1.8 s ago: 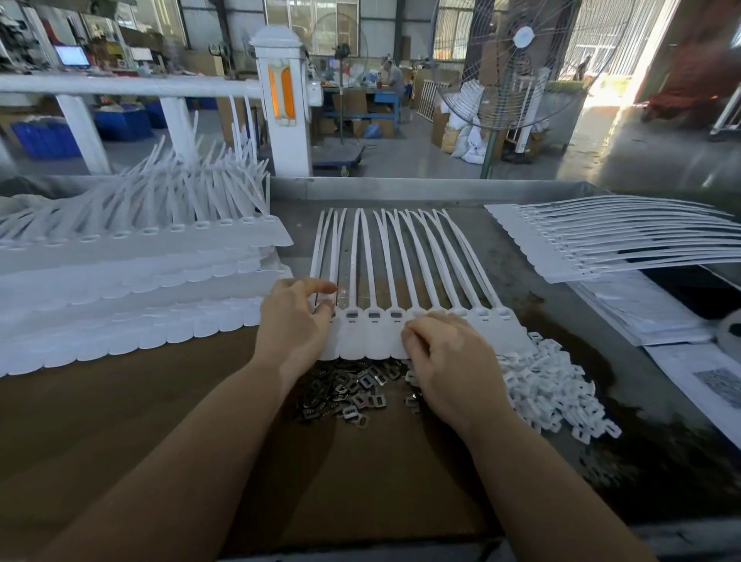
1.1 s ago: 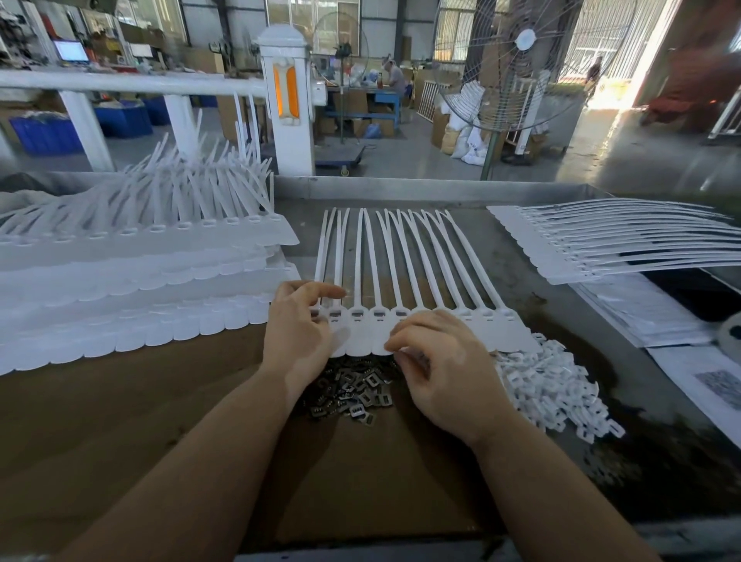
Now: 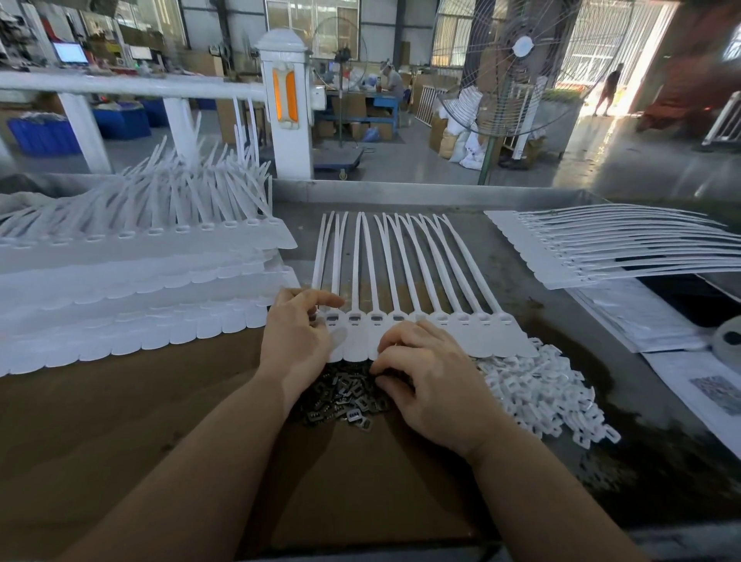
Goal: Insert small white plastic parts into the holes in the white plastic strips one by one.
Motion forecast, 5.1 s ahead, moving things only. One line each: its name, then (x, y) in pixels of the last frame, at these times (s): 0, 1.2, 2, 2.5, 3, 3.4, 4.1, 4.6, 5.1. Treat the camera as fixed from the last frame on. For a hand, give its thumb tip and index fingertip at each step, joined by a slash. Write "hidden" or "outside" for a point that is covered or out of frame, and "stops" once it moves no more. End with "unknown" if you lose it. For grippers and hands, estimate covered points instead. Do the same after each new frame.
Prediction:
small metal clip: hidden (368, 374) (406, 330) (417, 321) (421, 319) (425, 318) (423, 315) (412, 312) (416, 312)
left hand: (332, 315)/(347, 300) (319, 317)/(344, 298) (367, 322)/(371, 316) (371, 313)/(363, 317) (389, 355)/(372, 310) (388, 318)/(373, 304) (421, 318)/(424, 312) (405, 309)/(415, 306) (415, 306)/(415, 306)
right hand: (378, 376)/(375, 372) (369, 373)/(365, 369) (411, 330)/(410, 329) (424, 320)/(424, 324) (430, 319)/(425, 321) (433, 318)/(430, 320) (428, 319)/(425, 325) (431, 334)/(426, 337) (432, 338)/(429, 342)

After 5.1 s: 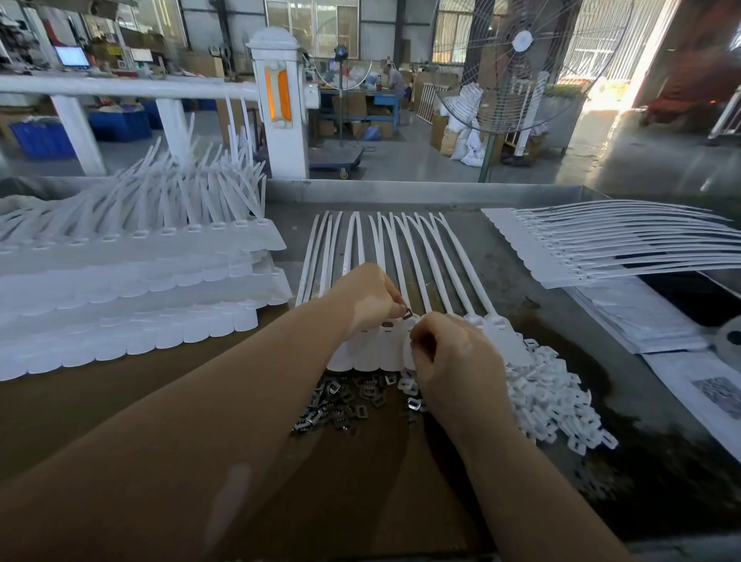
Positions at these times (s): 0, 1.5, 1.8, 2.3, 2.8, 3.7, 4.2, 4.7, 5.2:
small metal clip: hidden hidden hidden hidden hidden hidden (377, 391) (367, 335) (375, 354)
left hand: (406, 308)/(407, 308) (408, 305)/(409, 312) (408, 304)/(413, 312) (405, 307)/(413, 315) (392, 304)/(412, 317) (365, 373)/(368, 379) (390, 382)/(385, 378) (365, 336)/(367, 339) (374, 351)/(378, 346)
right hand: (422, 341)/(419, 346) (419, 331)/(415, 334) (420, 333)/(414, 332) (418, 332)/(415, 335) (417, 332)/(416, 337) (416, 338)/(413, 338) (416, 340)/(413, 339) (412, 337)/(411, 337) (391, 351)/(385, 343)

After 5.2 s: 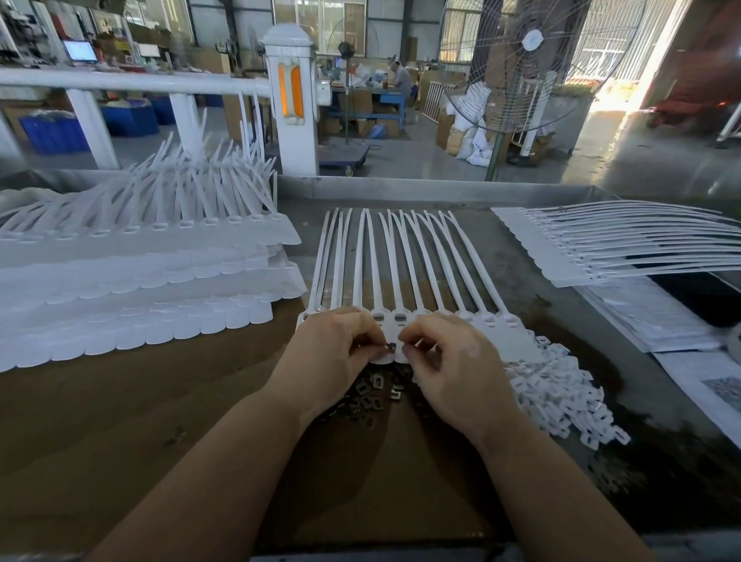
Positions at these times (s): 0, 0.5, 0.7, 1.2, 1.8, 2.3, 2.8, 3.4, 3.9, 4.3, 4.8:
small metal clip: (390, 348) (388, 347) (381, 341) (379, 322) (419, 305) (423, 316) (426, 316) (425, 318) hidden hidden hidden
left hand: (389, 345)/(393, 340) (385, 348)/(394, 342) (381, 343)/(397, 329) (374, 321)/(389, 314) (414, 301)/(422, 299) (427, 298)/(434, 299) (426, 312)/(432, 310) (430, 309)/(430, 316) (443, 294)/(446, 297) (449, 300)/(444, 303) (439, 305)/(438, 304)
right hand: (406, 346)/(401, 337) (404, 349)/(396, 345) (416, 339)/(407, 336) (420, 346)/(416, 343) (450, 321)/(439, 315) (446, 321)/(437, 320) (447, 323)/(438, 323) (448, 323)/(440, 324) (455, 320)/(444, 316) (462, 318)/(451, 315) (461, 319)/(450, 315)

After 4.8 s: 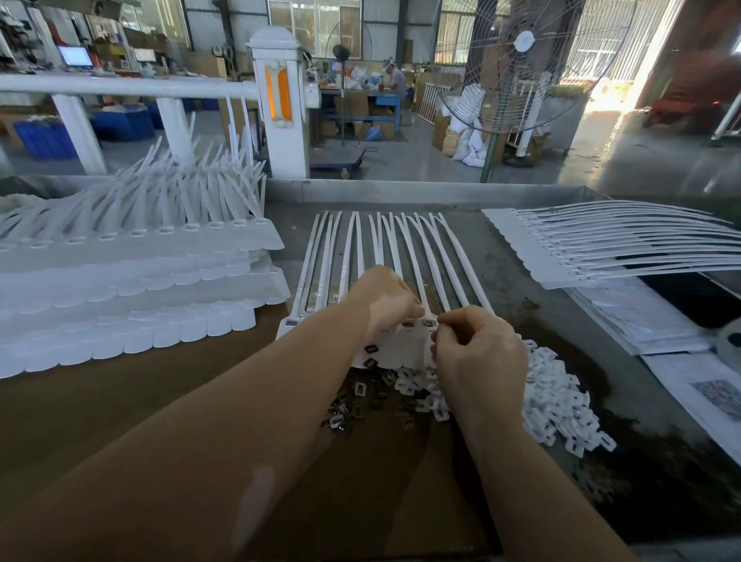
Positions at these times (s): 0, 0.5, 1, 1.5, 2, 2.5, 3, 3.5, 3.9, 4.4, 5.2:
small metal clip: (372, 349) (372, 349) (371, 352) (371, 354) (370, 357) (370, 350) (369, 357) (387, 335) (439, 315) (455, 318) (433, 315)
left hand: (424, 308)/(424, 308) (393, 308)/(414, 310) (389, 316)/(430, 311) (371, 304)/(411, 303) (295, 295)/(313, 289) (318, 314)/(314, 300) (319, 313)/(315, 303) stops
right hand: (445, 323)/(434, 319) (444, 323)/(434, 318) (444, 323)/(433, 317) (444, 321)/(432, 316) (374, 357)/(371, 346) (375, 358)/(373, 357) (365, 360)/(365, 347) (390, 341)/(387, 336) (448, 308)/(438, 303) (462, 308)/(454, 315) (441, 306)/(429, 301)

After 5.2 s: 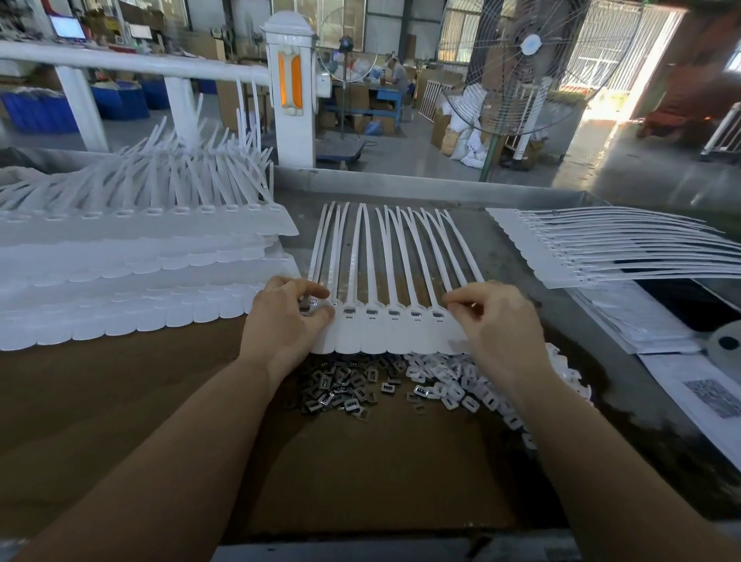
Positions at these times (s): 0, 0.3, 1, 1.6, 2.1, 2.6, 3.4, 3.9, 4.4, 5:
right hand: (452, 297)/(441, 292) (468, 316)/(444, 305) (482, 320)/(453, 299) (363, 379)/(374, 367) (372, 374)/(382, 372) (390, 356)/(397, 362) (392, 356)/(401, 363) (381, 371)/(390, 378) (378, 382)/(381, 381) (381, 381)/(377, 376)

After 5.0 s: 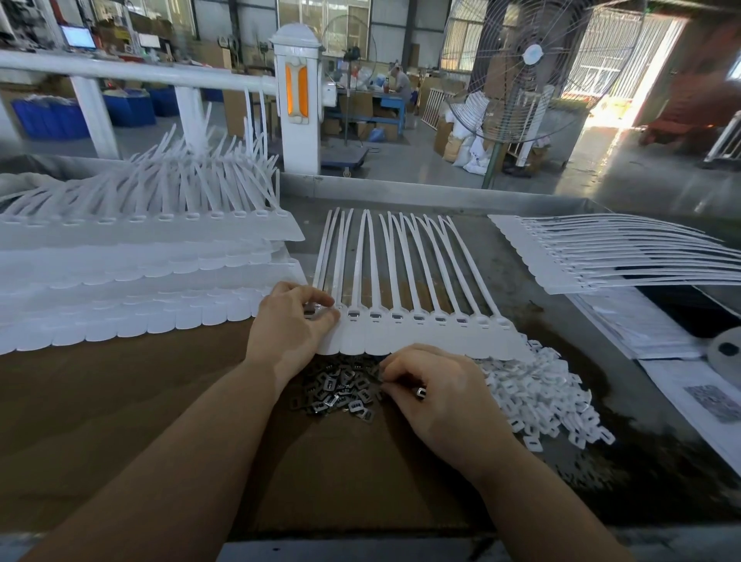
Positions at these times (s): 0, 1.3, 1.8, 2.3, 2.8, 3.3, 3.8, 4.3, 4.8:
small metal clip: (380, 380) (483, 313) (481, 319) (465, 312) hidden hidden hidden hidden hidden
small metal clip: hidden hidden hidden hidden (395, 381) (396, 380) (398, 376) (406, 364) (410, 358)
right hand: (385, 384)/(382, 378) (489, 309)/(482, 309) (489, 312)/(486, 325) (475, 299)/(460, 296) (399, 384)/(398, 379) (397, 382)/(402, 379) (399, 375)/(404, 378) (411, 359)/(408, 356) (413, 361)/(415, 363)

